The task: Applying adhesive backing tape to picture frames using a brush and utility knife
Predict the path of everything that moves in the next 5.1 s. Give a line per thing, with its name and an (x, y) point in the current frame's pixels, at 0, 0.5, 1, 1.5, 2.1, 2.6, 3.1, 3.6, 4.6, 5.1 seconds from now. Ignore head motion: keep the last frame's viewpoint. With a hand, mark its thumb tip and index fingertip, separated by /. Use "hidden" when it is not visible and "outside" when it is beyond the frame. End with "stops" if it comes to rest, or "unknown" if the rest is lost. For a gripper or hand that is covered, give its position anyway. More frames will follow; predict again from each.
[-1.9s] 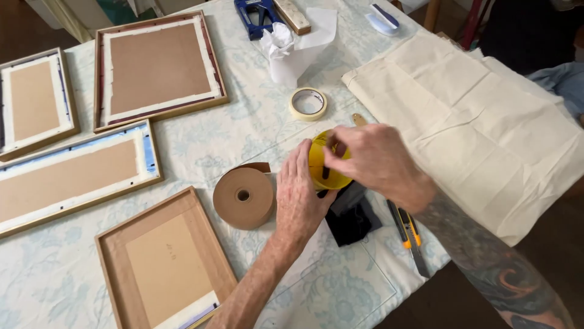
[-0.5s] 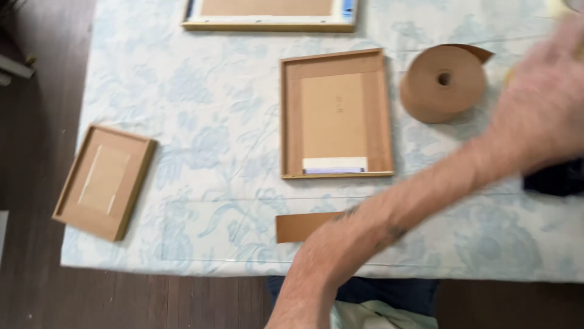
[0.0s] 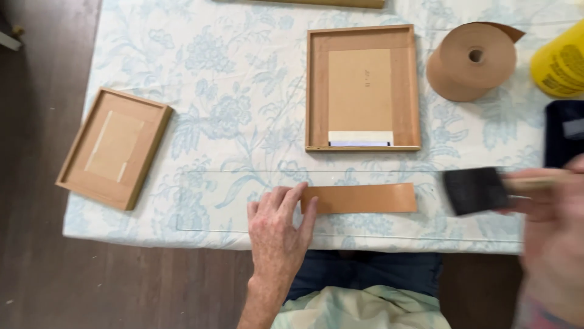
black foam brush with wooden handle: (511, 187) (394, 189) (366, 193) (497, 191) (455, 198) (402, 186) (476, 167) (282, 197) (540, 95) outside
strip of brown paper tape: (359, 198) (368, 196) (370, 194) (367, 194) (364, 195) (354, 195) (366, 196) (367, 196) (367, 197) (385, 208)
left hand: (313, 199)/(306, 185) (319, 201)/(320, 196) (316, 200)/(318, 194) (318, 200)/(320, 196) (315, 201)/(316, 199) (316, 201)/(318, 195) (384, 243)/(383, 219) (425, 247)/(398, 227) (404, 232)/(399, 211) (394, 228)/(401, 234)
right hand: (570, 193)/(546, 171) (402, 194)/(414, 182) (371, 199)/(378, 186) (494, 197)/(513, 187) (457, 202)/(470, 192) (400, 192)/(409, 183) (456, 170)/(458, 161) (282, 205)/(295, 194) (561, 106)/(530, 99) unknown

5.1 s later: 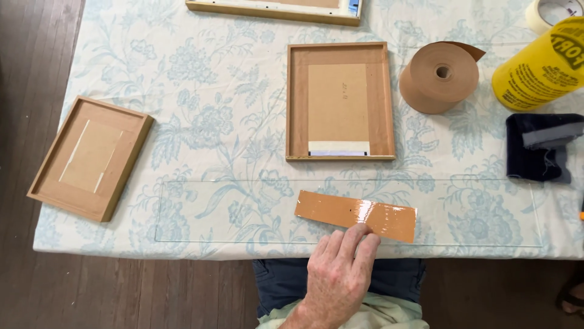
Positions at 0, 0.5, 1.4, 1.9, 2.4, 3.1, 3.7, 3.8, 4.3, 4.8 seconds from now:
black foam brush with wooden handle: (583, 66) outside (556, 50) stops
strip of brown paper tape: (356, 216) (353, 223) (364, 245) (334, 238) (321, 204) (331, 153) stops
left hand: (364, 235)/(371, 242) (368, 247)/(370, 246) (354, 264)/(363, 267) (328, 248)/(310, 237) (297, 220)/(270, 187) (282, 155)/(278, 125) (285, 156)/(288, 126) stops

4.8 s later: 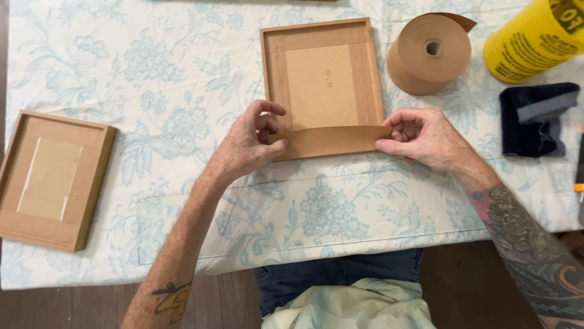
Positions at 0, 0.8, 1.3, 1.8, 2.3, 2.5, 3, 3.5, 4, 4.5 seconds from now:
left hand: (284, 149)/(282, 117) (284, 148)/(282, 117) (283, 148)/(283, 116) (278, 148)/(282, 119) (271, 160)/(266, 145) (270, 160)/(267, 157) (271, 160)/(269, 157) (301, 154)/(298, 166) stops
right hand: (380, 148)/(383, 132) (379, 148)/(383, 126) (386, 145)/(398, 122) (384, 147)/(398, 128) (386, 147)/(400, 128) (385, 146)/(398, 127) (388, 149)/(400, 134) (334, 165)/(332, 167) (335, 166)/(334, 170) (332, 168)/(337, 170)

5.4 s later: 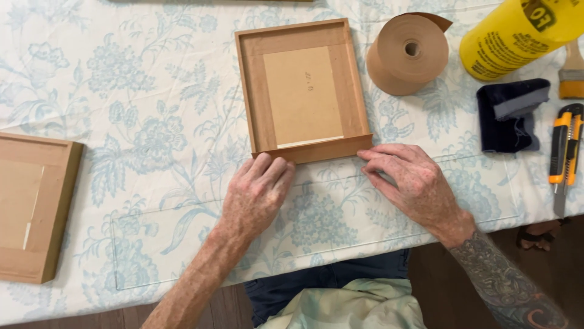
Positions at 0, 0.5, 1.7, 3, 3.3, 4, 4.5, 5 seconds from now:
left hand: (288, 169)/(287, 175) (268, 183)/(259, 163) (253, 100)/(239, 83) (252, 104)/(235, 84) (256, 110)/(239, 88) (269, 199)/(263, 174) (263, 199)/(261, 167) (241, 122)/(229, 103)
right hand: (366, 168)/(368, 169) (372, 167)/(375, 160) (352, 82)/(359, 73) (355, 85)/(359, 74) (355, 88)/(357, 74) (279, 205)/(261, 175) (352, 196)/(348, 159) (369, 98)/(369, 84)

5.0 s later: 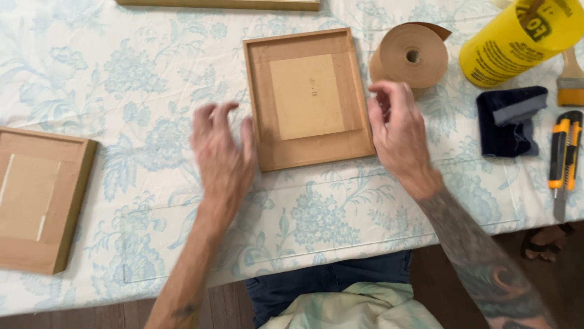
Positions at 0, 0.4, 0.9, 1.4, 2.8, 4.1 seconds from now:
wooden picture frame with handwriting on its backing: (308, 99) (306, 96) (305, 96) (307, 96) (310, 98) (445, 129)
left hand: (249, 122)/(238, 104) (254, 105)/(235, 77) (260, 101)/(239, 73) (231, 95)/(208, 72) (254, 89)/(215, 58) outside/(495, 256)
right hand: (372, 101)/(372, 88) (358, 86)/(358, 72) (361, 86)/(361, 72) (363, 86)/(362, 74) (363, 81)/(366, 71) outside/(575, 183)

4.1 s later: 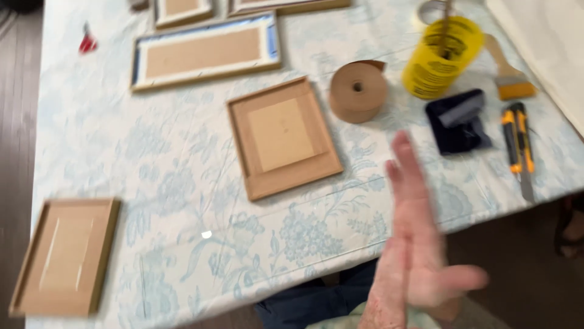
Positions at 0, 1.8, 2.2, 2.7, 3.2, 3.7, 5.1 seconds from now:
wooden picture frame with handwriting on its backing: (284, 137) (271, 137) (258, 141) (258, 140) (258, 139) (257, 139) (262, 138)
orange and black utility knife: (519, 148) (457, 191) (290, 220) (273, 223) (271, 224) (273, 224) (293, 246)
left hand: (401, 298)/(393, 224) (266, 203)/(260, 199) (254, 196)/(252, 189) (263, 198)/(251, 193) (259, 196)/(251, 193) (252, 195)/(251, 197) (261, 196)/(250, 198)
right hand: (472, 284)/(398, 156) (446, 168)/(433, 168) (277, 215)/(274, 196) (263, 220)/(260, 201) (262, 222)/(258, 203) (264, 223)/(260, 203) (282, 248)/(280, 225)

